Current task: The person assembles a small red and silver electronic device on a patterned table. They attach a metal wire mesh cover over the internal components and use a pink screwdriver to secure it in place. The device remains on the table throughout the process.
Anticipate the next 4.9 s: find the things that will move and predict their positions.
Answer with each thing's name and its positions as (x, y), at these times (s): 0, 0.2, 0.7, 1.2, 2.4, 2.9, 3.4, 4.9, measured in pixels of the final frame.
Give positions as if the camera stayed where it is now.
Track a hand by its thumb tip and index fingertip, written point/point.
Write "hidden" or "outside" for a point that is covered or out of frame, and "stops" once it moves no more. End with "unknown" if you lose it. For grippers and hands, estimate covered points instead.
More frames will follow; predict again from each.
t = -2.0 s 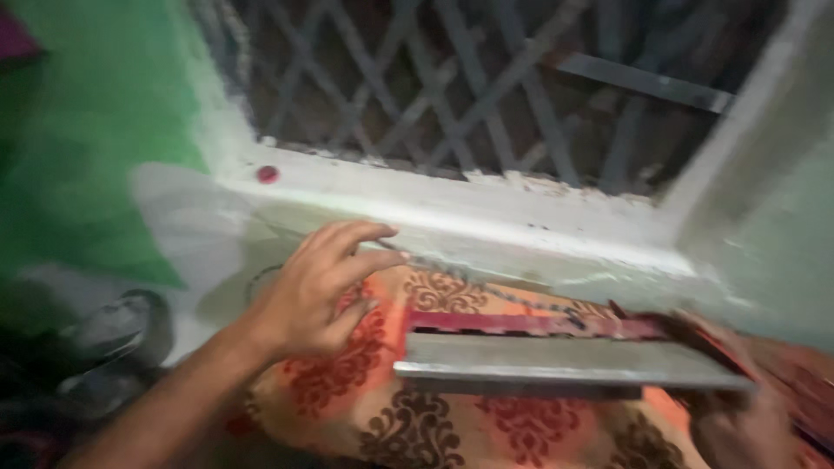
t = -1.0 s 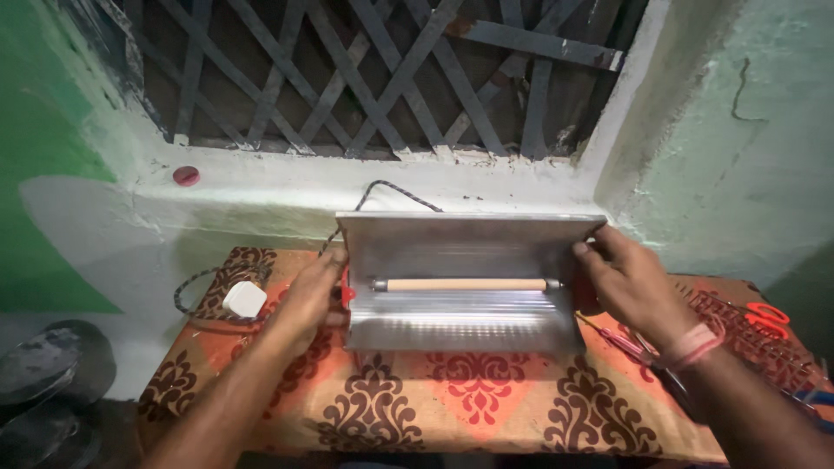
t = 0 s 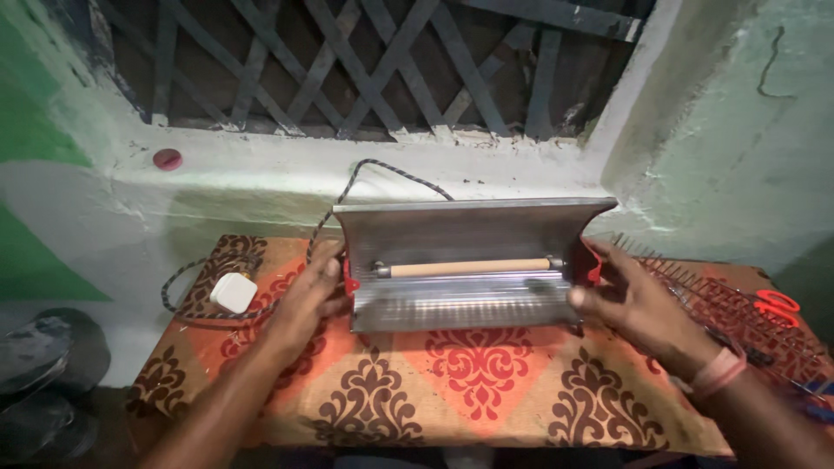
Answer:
red and silver rod heater: (469, 267) (468, 270) (469, 267) (470, 268) (465, 285) (459, 285) (452, 301) (515, 330)
left hand: (328, 261)/(342, 244) (323, 266)/(339, 249) (339, 276)/(348, 251) (347, 297)/(343, 248) (339, 277)/(368, 302) (340, 277)/(359, 293) (327, 316)/(367, 327) (382, 251)/(392, 212)
right hand: (574, 292)/(588, 240) (564, 311)/(599, 256) (573, 299)/(566, 303) (580, 293)/(568, 289) (601, 300)/(583, 322) (595, 291)/(600, 332) (608, 342)/(591, 353) (565, 304)/(559, 324)

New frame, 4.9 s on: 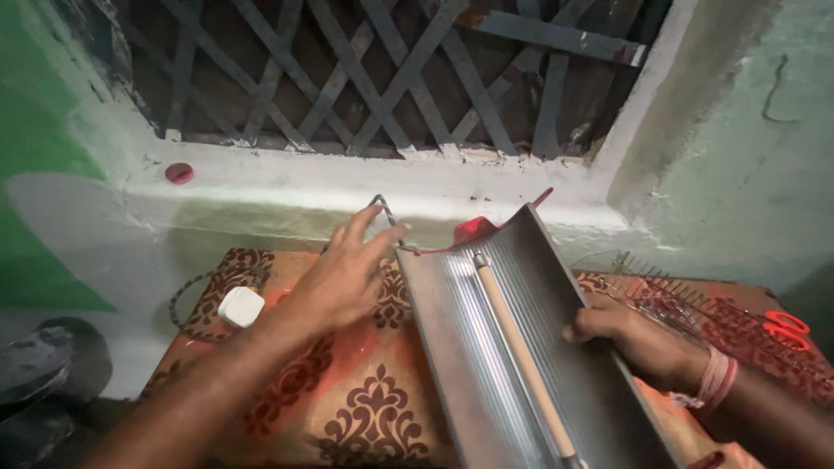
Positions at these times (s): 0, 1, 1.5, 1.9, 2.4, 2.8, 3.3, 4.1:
red and silver rod heater: (521, 352) (470, 313) (467, 313) (469, 325) (475, 325) (481, 313) stops
left hand: (390, 270)/(400, 232) (336, 306)/(338, 282) (379, 254)/(350, 232) (390, 280)/(357, 241) (368, 284)/(369, 259) (375, 283)/(371, 258) (366, 270)/(365, 257) (357, 267)/(373, 254)
right hand: (572, 327)/(566, 346) (471, 271)/(457, 256) (472, 273)/(464, 240) (597, 301)/(609, 258) (594, 314)/(587, 284) (593, 295)/(583, 268) (595, 303)/(582, 275) (593, 305)/(587, 276)

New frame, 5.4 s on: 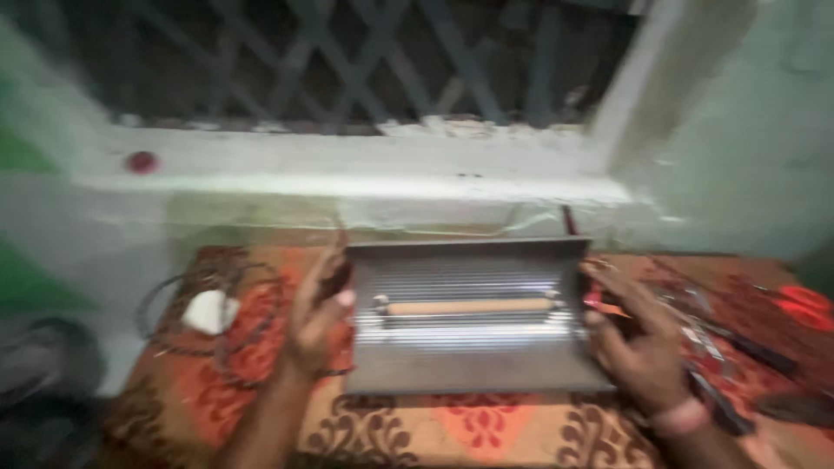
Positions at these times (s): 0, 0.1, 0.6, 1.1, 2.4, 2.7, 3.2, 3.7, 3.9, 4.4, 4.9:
metal wire mesh cover: (723, 302) (723, 302) (723, 302) (803, 311) (628, 293) (438, 307) (390, 306) (385, 306) (387, 303) (388, 305) (417, 292)
left hand: (345, 296)/(338, 237) (347, 298)/(341, 234) (350, 289)/(345, 238) (342, 281)/(339, 232) (348, 288)/(357, 270) (342, 296)/(359, 275) (342, 285)/(349, 261) (345, 288)/(351, 257) (347, 290)/(353, 260) (347, 304)/(354, 265) (349, 304)/(357, 274)
right hand: (593, 313)/(594, 267) (590, 312)/(591, 266) (594, 309)/(596, 267) (648, 283)/(649, 269) (639, 304)/(662, 236) (499, 321)/(503, 253) (456, 328)/(458, 256) (454, 330)/(455, 263) stops

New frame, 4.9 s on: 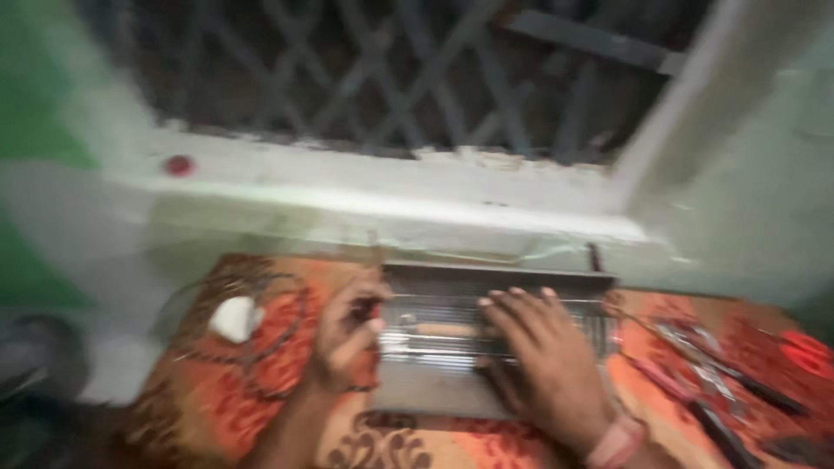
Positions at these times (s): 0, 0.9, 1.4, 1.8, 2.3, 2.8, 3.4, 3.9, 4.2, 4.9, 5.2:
metal wire mesh cover: (495, 327) (493, 334) (492, 334) (490, 336) (495, 333) (508, 330) (511, 332) (506, 332) (505, 331) (495, 332) (494, 330)
left hand: (378, 328)/(387, 298) (368, 340)/(371, 303) (371, 354)/(373, 293) (373, 349)/(373, 297) (377, 350)/(381, 297) (395, 349)/(393, 295) (396, 346)/(375, 331) (391, 344)/(374, 336) (388, 342)/(371, 329) stops
right hand: (484, 360)/(490, 301) (616, 375)/(619, 311) (612, 374)/(612, 316) (613, 372)/(617, 318) (612, 366)/(617, 310) (611, 365)/(617, 312) (616, 359)/(625, 311) (613, 363)/(620, 310) (609, 367)/(622, 310) (618, 368)/(630, 336) (619, 362)/(629, 334)

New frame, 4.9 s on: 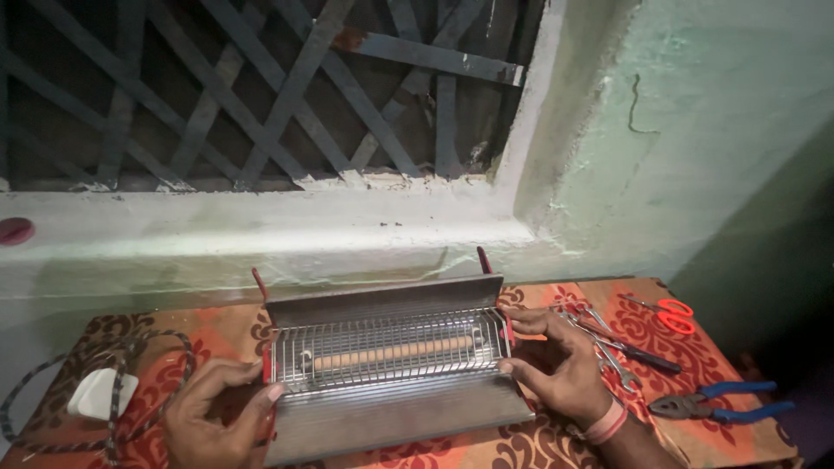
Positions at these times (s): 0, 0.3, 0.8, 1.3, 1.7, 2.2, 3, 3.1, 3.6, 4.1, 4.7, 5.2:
left hand: (274, 390)/(259, 376) (275, 389)/(260, 380) (280, 387)/(257, 378) (277, 384)/(261, 381) (275, 390)/(261, 382) (277, 389)/(259, 380) (264, 390)/(254, 362) (264, 391)/(254, 356) (276, 401)/(266, 351) stops
right hand: (507, 363)/(513, 330) (508, 357)/(513, 329) (517, 342)/(519, 322) (517, 338)/(517, 322) (514, 337)/(514, 323) (510, 340)/(510, 320) (503, 355)/(511, 311) (495, 369)/(507, 307) (497, 365)/(500, 312) (500, 362)/(500, 311) (509, 353)/(502, 311) (508, 351)/(504, 310)

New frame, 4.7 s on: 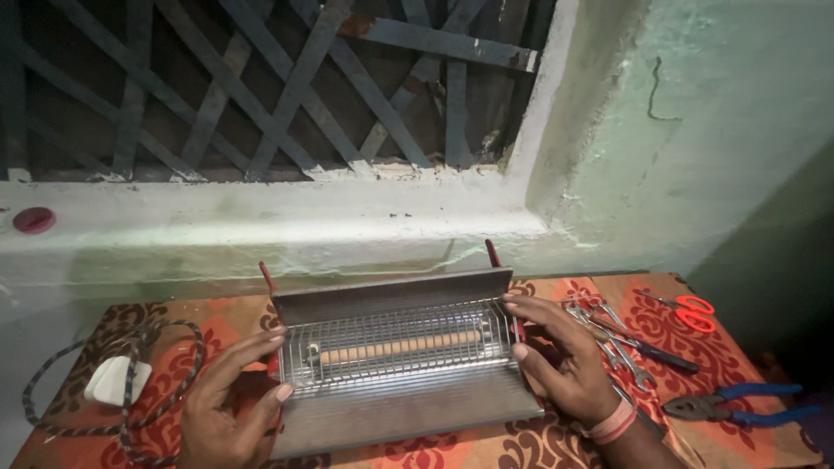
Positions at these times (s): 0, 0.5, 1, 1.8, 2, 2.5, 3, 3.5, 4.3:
pink screwdriver: hidden hidden hidden (558, 358) (556, 357) (621, 335) (616, 337) (614, 333) (611, 342)
left hand: (281, 393)/(274, 343) (277, 387)/(277, 342) (272, 376)/(273, 337) (277, 379)/(276, 332) (323, 367)/(323, 324) (490, 364)/(494, 310) (515, 358)/(509, 308) stops
right hand: (518, 351)/(512, 308) (517, 349)/(513, 307) (533, 337)/(535, 298) (581, 374)/(584, 349) (573, 369)/(582, 359) (641, 334)/(633, 331) (632, 335)/(645, 316) (619, 338)/(650, 320) (600, 339)/(654, 334)

